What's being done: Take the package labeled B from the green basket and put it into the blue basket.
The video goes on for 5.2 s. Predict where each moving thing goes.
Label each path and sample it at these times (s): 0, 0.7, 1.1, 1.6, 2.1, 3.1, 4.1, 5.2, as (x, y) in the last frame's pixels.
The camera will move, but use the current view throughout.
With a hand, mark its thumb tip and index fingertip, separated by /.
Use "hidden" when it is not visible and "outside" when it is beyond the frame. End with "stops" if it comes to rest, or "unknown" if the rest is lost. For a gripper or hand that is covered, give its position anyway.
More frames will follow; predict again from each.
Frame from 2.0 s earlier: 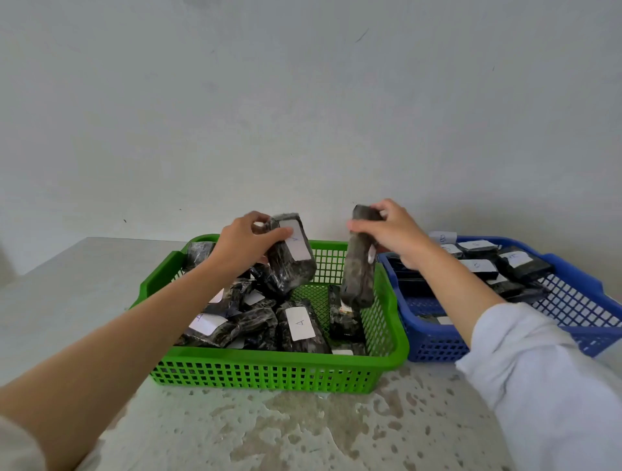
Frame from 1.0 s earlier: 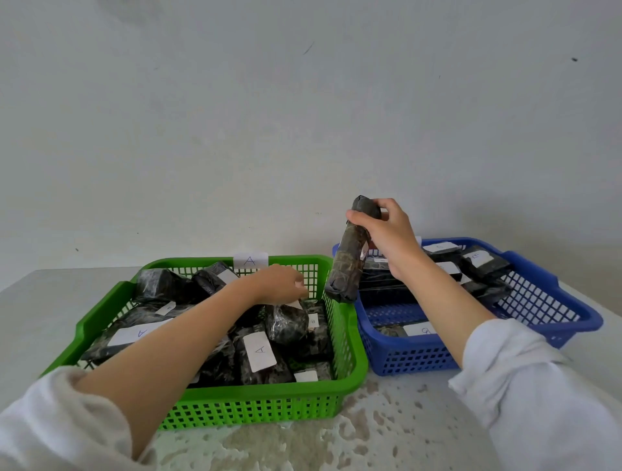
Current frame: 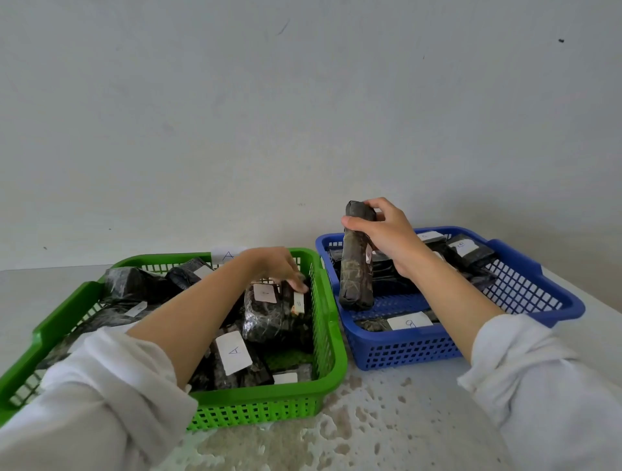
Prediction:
long thick black package with tiny label: (357, 255) (300, 271) (305, 303) (298, 321) stops
flat black package with small B label: (297, 309) (235, 231) (206, 245) (241, 263) (290, 240) (288, 236) (285, 243) (345, 220)
black package labeled A: (235, 357) (235, 357) (235, 357) (235, 357) (243, 354) (246, 278) stops
narrow black package labeled B: hidden hidden hidden hidden hidden (239, 354) (227, 352) (270, 255)
left hand: (309, 288)/(301, 280) (224, 210)/(211, 208) (193, 223)/(181, 224) (227, 237)/(222, 238) (251, 351)/(248, 315) (235, 269)/(232, 263) (230, 357)/(244, 339) (273, 242)/(271, 251)
right hand: (343, 216)/(355, 205) (271, 235)/(292, 217) (264, 274)/(279, 248) (237, 261)/(239, 258) (295, 239)/(296, 235) (290, 229)/(294, 228) (289, 236)/(294, 232) (347, 219)/(350, 218)

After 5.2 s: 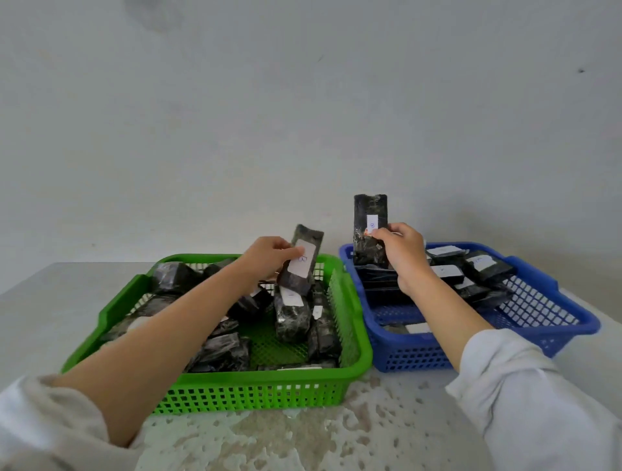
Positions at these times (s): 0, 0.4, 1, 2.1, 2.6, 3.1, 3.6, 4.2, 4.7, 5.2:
chunky black wrapped package: (292, 312) (292, 312) (292, 312) (292, 312) (292, 312) (292, 312) (292, 312) (281, 308) (289, 298) (291, 304)
flat black package with small B label: (370, 230) (435, 279) (495, 307) hidden hidden hidden hidden hidden hidden hidden
narrow black package labeled B: (301, 259) (371, 246) (383, 257) (473, 256) (500, 320) (508, 325) stops
flat gray-black package labeled B: (301, 367) (301, 367) (301, 367) hidden hidden hidden hidden hidden (300, 366) (277, 313)
left hand: (303, 248)/(300, 256) (369, 234)/(361, 243) (381, 244)/(370, 246) (448, 247)/(434, 254) (375, 277)/(348, 258) (378, 271)/(351, 253) (309, 302)/(309, 294) (266, 328)/(256, 304) (297, 356)/(289, 357) (272, 302)/(265, 313)
right hand: (371, 230)/(374, 229) (441, 272)/(433, 264) (514, 295)/(491, 295) (467, 240)/(459, 231) (495, 314)/(473, 315) (473, 299)/(474, 320) (321, 288)/(315, 280) (266, 322)/(288, 289) (284, 312)/(289, 286) (291, 274)/(295, 284)

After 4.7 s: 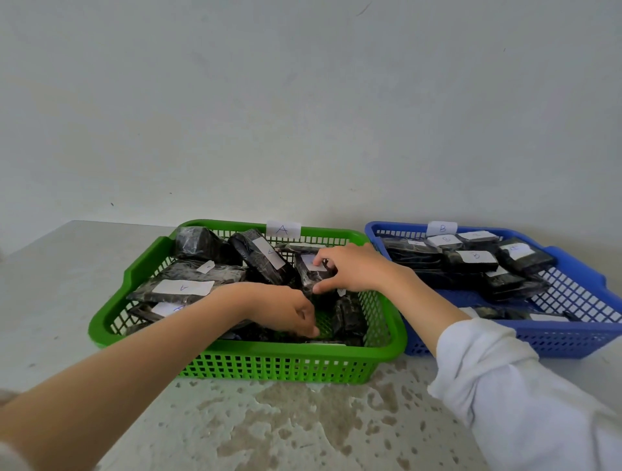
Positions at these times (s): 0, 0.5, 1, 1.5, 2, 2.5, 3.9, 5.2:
flat gray-black package labeled B: (326, 342) (306, 286) (280, 245) (318, 232) (325, 233) (377, 230) (184, 229) (401, 226)
gray-black package with long A label: (182, 289) (182, 289) (182, 289) (188, 301) (197, 298) (323, 256) (313, 254) (313, 254)
slim dark package with small B label: hidden hidden hidden hidden hidden hidden (219, 320) (433, 295)
left hand: (321, 332)/(311, 332) (300, 275)/(290, 286) (223, 240)/(221, 241) (204, 312)/(207, 292) (219, 281)/(216, 289) (320, 252)/(311, 252) (183, 229)/(173, 222) (410, 215)/(397, 220)
right hand: (308, 286)/(313, 261) (318, 248)/(321, 258) (294, 233)/(293, 224) (324, 213)/(327, 210) (329, 212)/(333, 210) (386, 207)/(389, 208) (239, 329)/(235, 317) (461, 281)/(450, 283)

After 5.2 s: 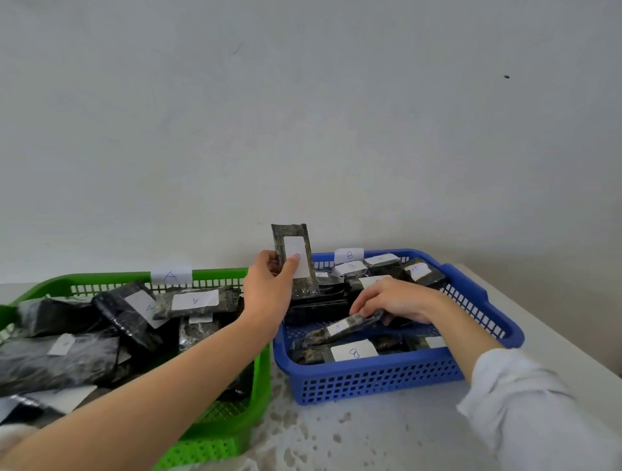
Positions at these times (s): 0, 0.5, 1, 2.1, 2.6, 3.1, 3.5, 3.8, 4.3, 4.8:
flat gray-black package labeled B: (294, 260) (295, 261) (295, 262) (423, 325) (437, 338) stops
slim dark package with small B label: (341, 327) (339, 314) (344, 352) (348, 348) (348, 348) hidden hidden hidden hidden hidden
large plastic-wrapped package with small A label: (58, 359) (58, 359) (58, 359) (58, 359) (58, 359) (58, 359) (58, 359) (62, 346) (45, 369) (165, 363)
left hand: (294, 250)/(287, 255) (294, 250)/(286, 252) (296, 251)/(290, 255) (285, 302)/(271, 270) (280, 301)/(279, 281) (207, 280)/(212, 281) (32, 386)/(44, 352) (37, 361)/(57, 329) outside/(11, 360) (47, 377)/(5, 385)
right hand: (361, 310)/(349, 314) (366, 309)/(352, 308) (374, 351)/(358, 352) (437, 313)/(419, 314) (446, 328)/(433, 327) (231, 294)/(230, 293) (59, 396)/(112, 377) (74, 361)/(109, 327) (85, 351)/(100, 319) (172, 318)/(169, 309)

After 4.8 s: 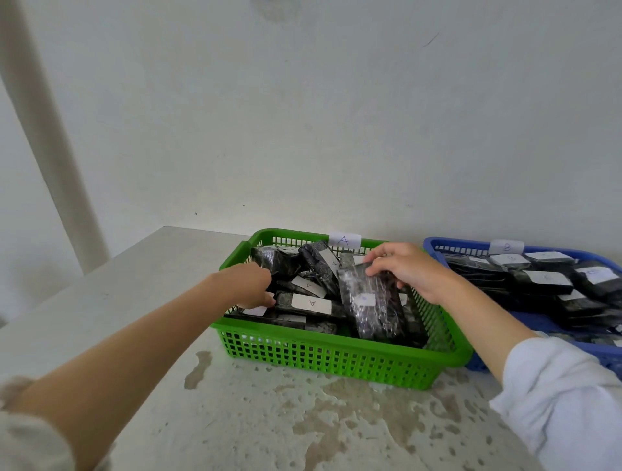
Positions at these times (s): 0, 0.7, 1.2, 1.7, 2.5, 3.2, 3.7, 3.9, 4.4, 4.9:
large plastic-wrapped package with small A label: (370, 303) (397, 332) stops
glossy black package with large A label: (310, 305) (315, 310) (296, 305) (383, 312) (380, 320) stops
wide black package labeled B: (254, 311) (257, 309) (252, 309) (272, 308) (303, 230) (381, 238) (432, 209) (432, 219) (370, 234) (345, 237)
blocky black package with bold A label: (274, 260) (274, 260) (274, 260) (274, 260) (274, 260) (278, 251) (371, 246) (403, 268) (399, 272) (399, 272)
long olive-black package with small label: hidden hidden hidden hidden hidden hidden (278, 277) (278, 277) (281, 280) (285, 261)
left hand: (276, 296)/(252, 295) (278, 300)/(267, 273) (272, 289)/(264, 284) (287, 294)/(273, 279) (285, 201)/(278, 199) (278, 276)/(281, 233) (383, 273)/(367, 228) (418, 294)/(408, 257) (276, 286)/(274, 273) (283, 277)/(277, 255)
right hand: (365, 271)/(363, 264) (286, 302)/(283, 308) (309, 281)/(306, 290) (395, 288)/(386, 297) (304, 234)/(307, 228) (387, 240)/(383, 232) (437, 212)/(436, 209) (436, 222)/(436, 219) (375, 230)/(375, 227) (351, 233)/(350, 223)

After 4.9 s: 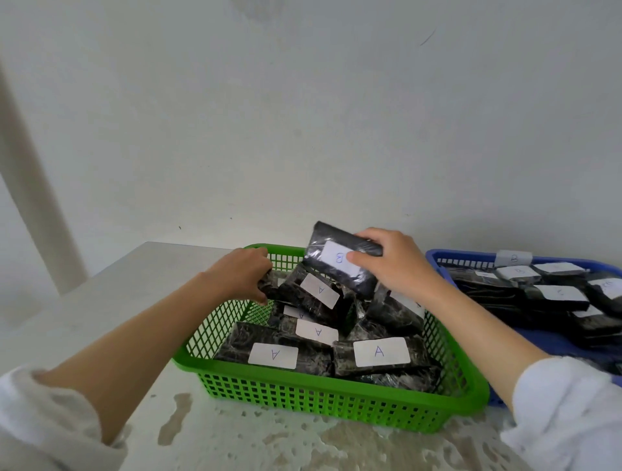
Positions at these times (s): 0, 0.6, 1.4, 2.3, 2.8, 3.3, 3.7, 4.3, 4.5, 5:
wide black package labeled B: (341, 258) (324, 271) (394, 238) outside outside outside (563, 319) (504, 331) (501, 331) (506, 336)
long olive-black package with small label: (275, 284) (268, 279) (271, 208) (582, 351) (551, 306) (517, 337) (489, 344) hidden hidden hidden
left hand: (274, 300)/(267, 274) (261, 287)/(261, 258) (270, 222)/(252, 218) (551, 352)/(524, 334) (518, 304)/(498, 291) (484, 328)/(470, 320) (476, 266)/(463, 250) (451, 285)/(431, 264) (452, 282)/(434, 265) (415, 247)/(409, 233)
right hand: (348, 252)/(346, 240) (330, 264)/(329, 255) (400, 232)/(405, 224) outside outside outside (565, 304)/(576, 296) (502, 319)/(532, 325) (504, 326)/(521, 320) (464, 268)/(459, 268)

